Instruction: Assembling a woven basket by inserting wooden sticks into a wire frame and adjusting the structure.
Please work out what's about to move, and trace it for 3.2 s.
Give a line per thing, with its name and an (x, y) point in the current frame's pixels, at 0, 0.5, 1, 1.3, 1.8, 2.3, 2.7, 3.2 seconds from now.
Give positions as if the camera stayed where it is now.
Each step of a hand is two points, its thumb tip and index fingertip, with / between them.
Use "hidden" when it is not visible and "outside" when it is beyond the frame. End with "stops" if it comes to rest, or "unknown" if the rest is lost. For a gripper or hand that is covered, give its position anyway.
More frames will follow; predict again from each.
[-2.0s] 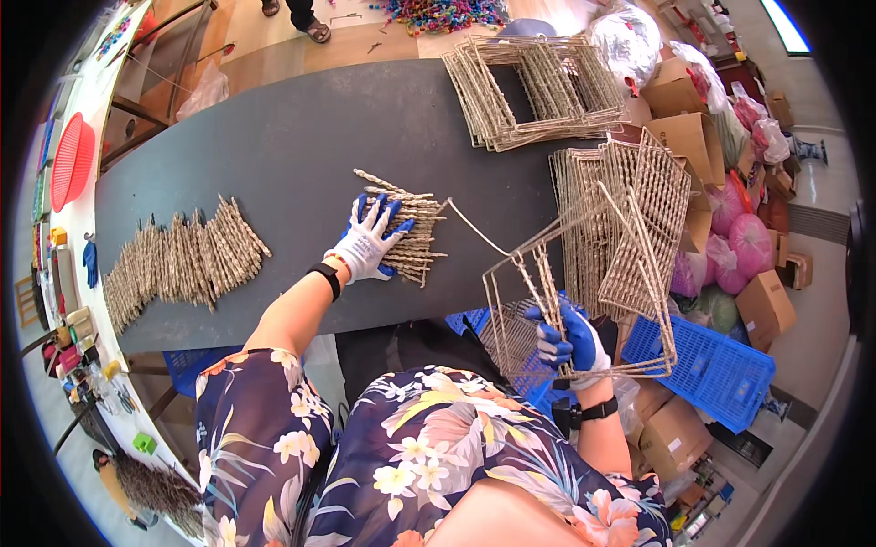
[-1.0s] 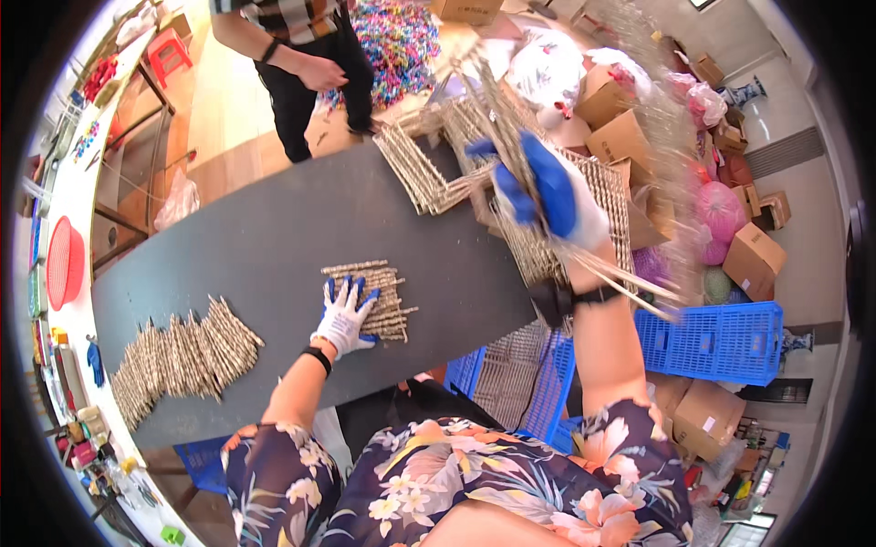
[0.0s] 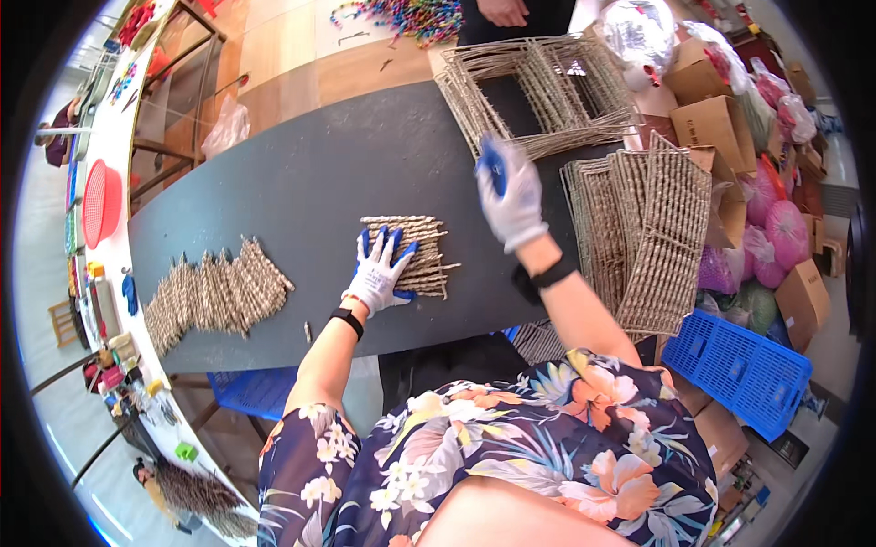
left hand: (409, 298)/(413, 245) (412, 287)/(411, 222) (405, 305)/(405, 243) stops
right hand: (486, 166)/(497, 143) (450, 263)/(463, 247) (437, 282)/(451, 270) (438, 276)/(449, 269) (438, 276)/(437, 273) (437, 270)/(445, 266) (444, 270)/(447, 270) (482, 254)/(491, 251)

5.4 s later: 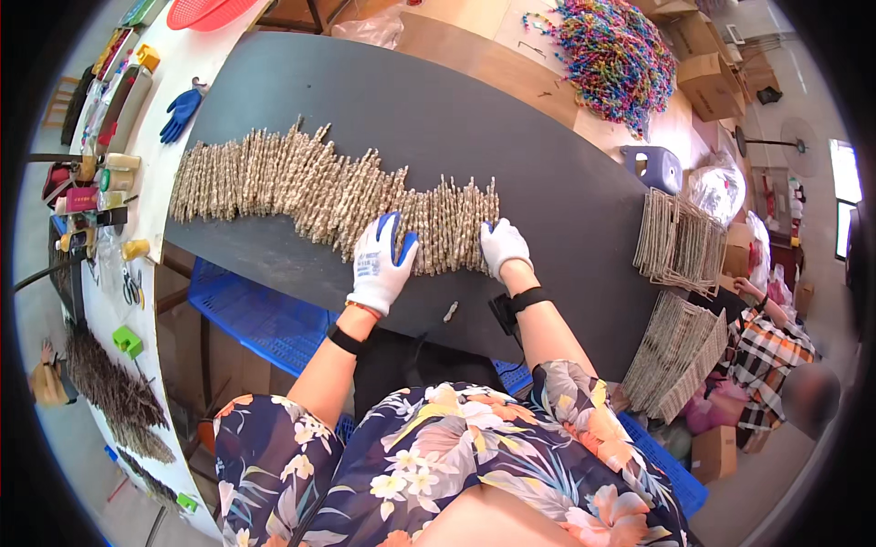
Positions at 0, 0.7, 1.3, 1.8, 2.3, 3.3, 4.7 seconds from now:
small bundle of twisted wooden sticks: (445, 228) (456, 227) (470, 232) (485, 230) (485, 249) (446, 330) (428, 304)
left hand: (427, 246)/(401, 212) (455, 256)/(425, 216) (464, 241)/(431, 206) (498, 229)/(447, 202) (493, 232)/(490, 230) (465, 282)/(463, 319) (428, 292)/(405, 269)
right hand: (485, 222)/(499, 229) (495, 224)/(506, 228) (504, 232)/(513, 236) (493, 226)/(516, 228) (490, 241)/(488, 234) (477, 286)/(444, 293) (439, 296)/(432, 275)

